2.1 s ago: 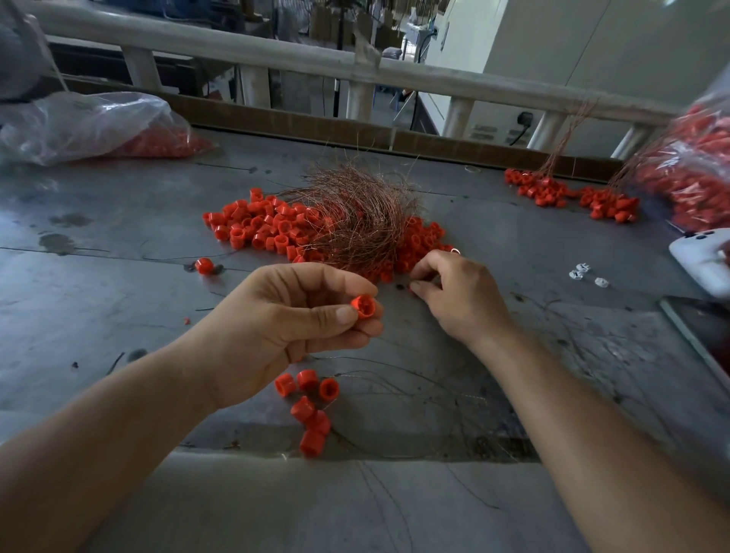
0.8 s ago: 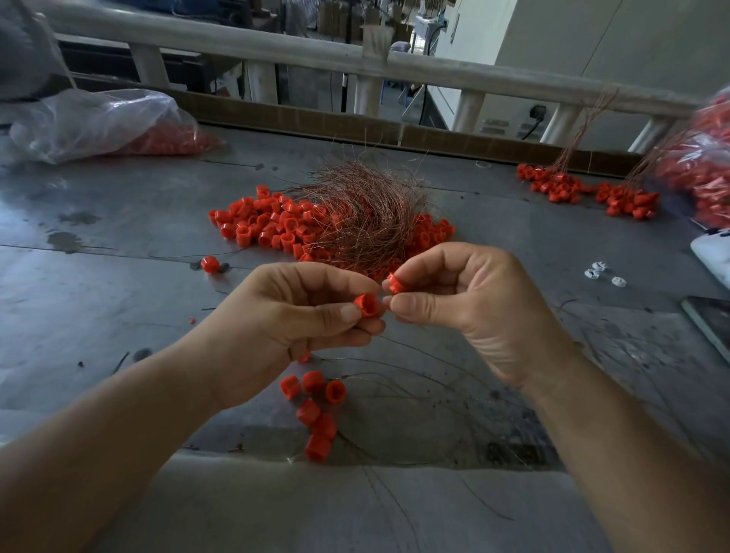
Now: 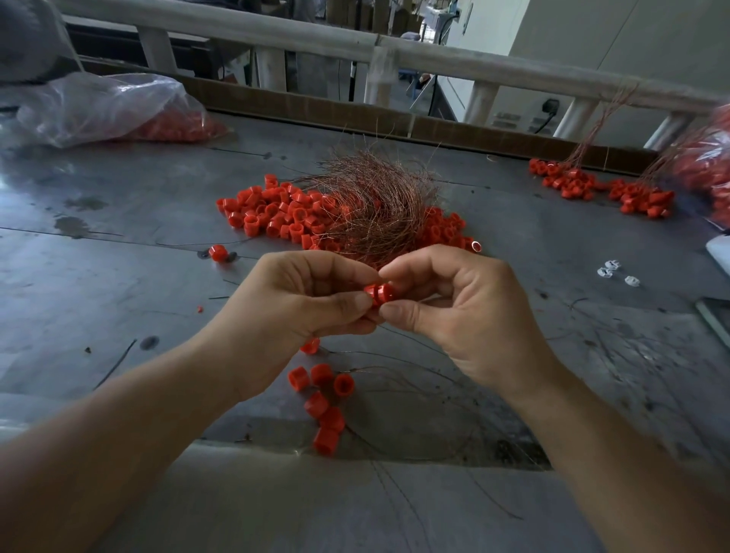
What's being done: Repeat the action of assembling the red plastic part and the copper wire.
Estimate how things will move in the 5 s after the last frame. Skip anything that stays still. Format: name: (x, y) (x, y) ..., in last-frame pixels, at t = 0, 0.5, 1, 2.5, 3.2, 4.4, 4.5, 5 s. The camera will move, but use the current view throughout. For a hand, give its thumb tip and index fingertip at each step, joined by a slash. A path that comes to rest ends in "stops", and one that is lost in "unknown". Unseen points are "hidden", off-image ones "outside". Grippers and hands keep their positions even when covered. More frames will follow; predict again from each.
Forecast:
red plastic cap: (373, 294) (373, 298) (376, 306) (382, 323) hidden (331, 305) (335, 321) (320, 356)
thin copper wire: (413, 341) (411, 347) hidden hidden hidden (370, 315) (368, 331) (424, 413)
left hand: (369, 316)/(394, 293) (368, 319)/(388, 297) (371, 328)/(394, 312) (400, 350)/(422, 257) (406, 302)/(404, 246) (339, 299)/(362, 268) (307, 251)/(325, 242) (214, 218)/(229, 206)
right hand: (372, 313)/(372, 281) (364, 315)/(365, 288) (365, 317)/(368, 298) (371, 330)/(363, 326) (375, 294)/(365, 305) (378, 315)/(375, 318) (372, 328)/(370, 330) (368, 328)/(396, 344)

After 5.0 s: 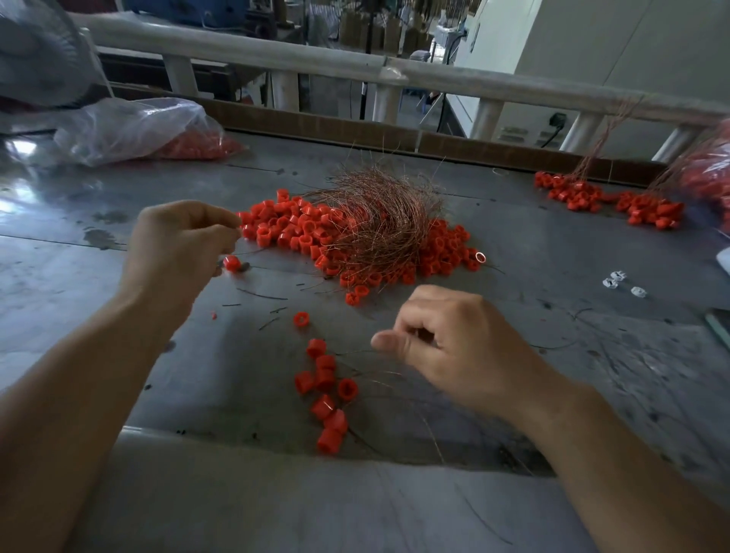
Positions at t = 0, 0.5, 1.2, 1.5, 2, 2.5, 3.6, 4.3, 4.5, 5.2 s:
red plastic cap: (232, 263) (231, 261) hidden hidden hidden (346, 282) (356, 288) (365, 291) stops
thin copper wire: hidden hidden hidden (383, 281) (365, 301) (384, 279) (379, 294) (386, 300) (390, 300) (393, 303)
left hand: (228, 231)/(242, 220) (244, 264)/(251, 253) (325, 280)/(326, 265) (345, 305)/(363, 270) (359, 310)/(372, 301) (359, 315)/(372, 280) (366, 325)/(377, 289) (362, 314)/(389, 269) (358, 308)/(390, 269) (357, 308)/(386, 267)
right hand: (369, 334)/(397, 352) (388, 298)/(421, 330) (395, 299)/(376, 266) (392, 283)/(387, 275) (373, 301)/(366, 296) (401, 278)/(396, 280) (380, 295)/(378, 297) (379, 302)/(384, 306) (384, 300)/(385, 301) (388, 304)/(383, 302)

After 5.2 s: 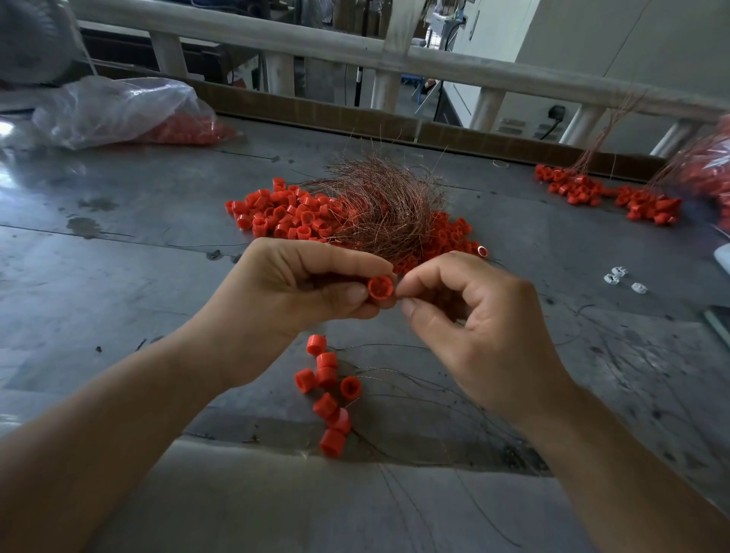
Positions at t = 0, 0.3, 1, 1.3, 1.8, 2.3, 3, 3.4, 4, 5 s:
red plastic cap: (381, 287) (381, 286) (380, 297) (376, 294) (375, 294) (371, 292) (374, 295) (373, 294) (365, 285) (371, 300)
small red plastic insert: hidden hidden hidden hidden hidden hidden (432, 257) (412, 266) (384, 280) (378, 300)
thin copper wire: (398, 299) (402, 299) hidden hidden hidden hidden (419, 340) (417, 333) hidden hidden
left hand: (361, 304)/(392, 262) (373, 305)/(400, 270) (365, 315)/(397, 291) (363, 314)/(394, 291) (362, 311)/(393, 291) (359, 311)/(391, 287) (370, 314)/(395, 294) (366, 312)/(393, 289) (358, 303)/(391, 276) (368, 315)/(382, 301)
right hand: (393, 300)/(388, 298) (399, 298)/(409, 276) (451, 261)/(453, 263) (449, 269)/(445, 231) (444, 273)/(445, 254) (452, 272)/(446, 260) (443, 267)/(432, 257) (424, 284)/(408, 274) (381, 295)/(375, 266) (366, 310)/(365, 280)

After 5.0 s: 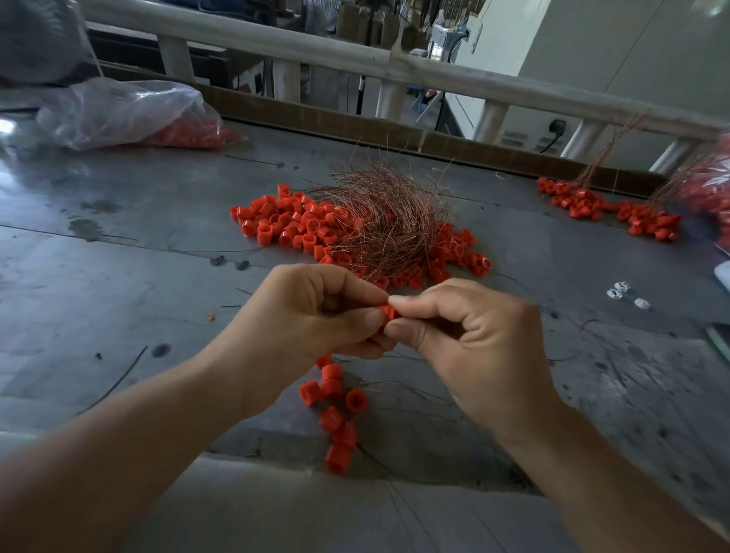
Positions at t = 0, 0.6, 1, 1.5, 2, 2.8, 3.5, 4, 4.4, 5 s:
red plastic cap: (386, 312) (387, 317) (391, 328) (397, 342) (371, 304) (333, 321) (329, 356) stops
red plastic cap: hidden hidden hidden hidden hidden hidden hidden (300, 263) (353, 254) (366, 277)
thin copper wire: hidden hidden hidden hidden hidden (379, 330) (373, 364) (416, 411) hidden hidden
left hand: (383, 329)/(397, 314) (381, 338)/(402, 324) (419, 339)/(420, 290) (428, 374)/(434, 264) (372, 296)/(392, 238) (290, 250)/(306, 239) (316, 267)/(327, 239) (318, 263)/(323, 251) (372, 278)/(373, 241) (372, 300)/(384, 262)
right hand: (380, 323)/(379, 292) (375, 330)/(377, 290) (373, 347)/(372, 337) (383, 353)/(380, 350) (372, 330)/(372, 305) (388, 334)/(395, 345) (370, 363)/(382, 366) (376, 345)/(385, 351) (431, 294)/(433, 302) (478, 282)/(477, 275)

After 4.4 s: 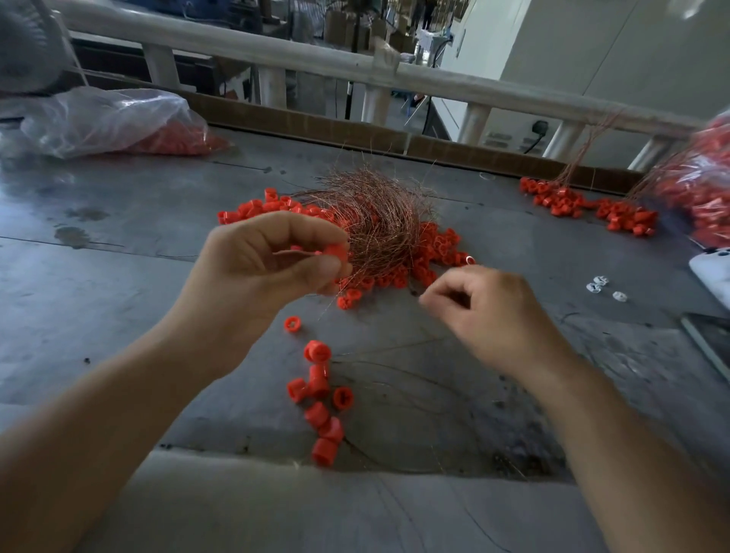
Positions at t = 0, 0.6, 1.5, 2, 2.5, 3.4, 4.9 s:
red plastic cap: (335, 255) (349, 277) (359, 297) (378, 335) (377, 340) (354, 276) (380, 301)
thin copper wire: hidden (461, 277) (442, 266) (404, 291) (406, 284) (411, 273) (393, 304)
left hand: (355, 278)/(355, 242) (355, 300)/(366, 262) (365, 319)/(388, 288) (378, 360)/(410, 319) (383, 365)/(407, 329) (354, 288)/(364, 282) (369, 317)/(394, 292)
right hand: (417, 293)/(418, 302) (463, 281)/(462, 274) (432, 264)/(446, 269) (439, 266)/(431, 256) (384, 300)/(365, 288) (430, 270)/(422, 268) (390, 302)/(387, 302)

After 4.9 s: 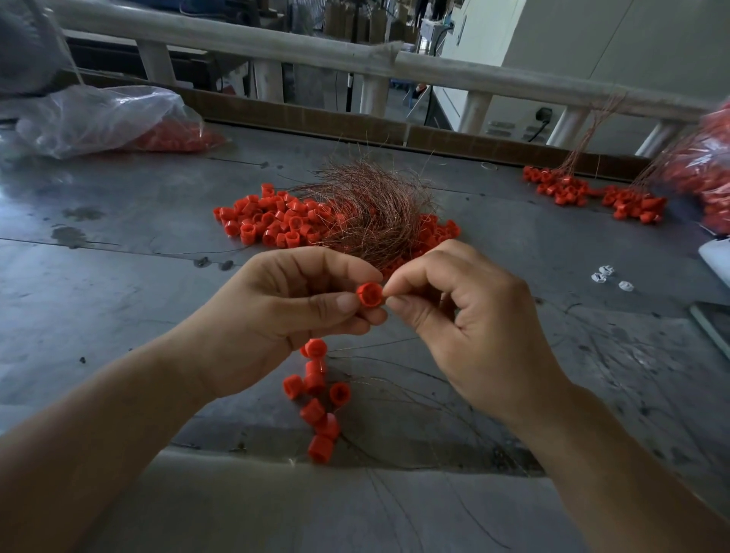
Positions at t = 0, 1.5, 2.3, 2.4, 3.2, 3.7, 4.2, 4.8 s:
red plastic cap: (370, 294) (372, 302) (366, 306) (365, 305) (373, 308) (373, 312) (366, 305) (357, 299)
small red plastic insert: hidden hidden hidden hidden hidden (431, 279) (401, 284) (372, 296)
thin copper wire: (384, 298) (391, 316) (414, 346) (414, 348) (426, 344) (415, 348) hidden hidden
left hand: (358, 311)/(385, 285) (358, 320)/(394, 284) (350, 327)/(381, 298) (351, 326)/(382, 298) (361, 328)/(391, 300) (362, 333)/(390, 310) (367, 324)/(382, 306) (354, 320)/(370, 303)
right hand: (383, 295)/(380, 296) (372, 331)/(405, 309) (446, 274)/(444, 234) (430, 273)/(431, 223) (453, 252)/(464, 236) (433, 261)/(415, 263) (405, 281)/(382, 273) (361, 311)/(363, 280)

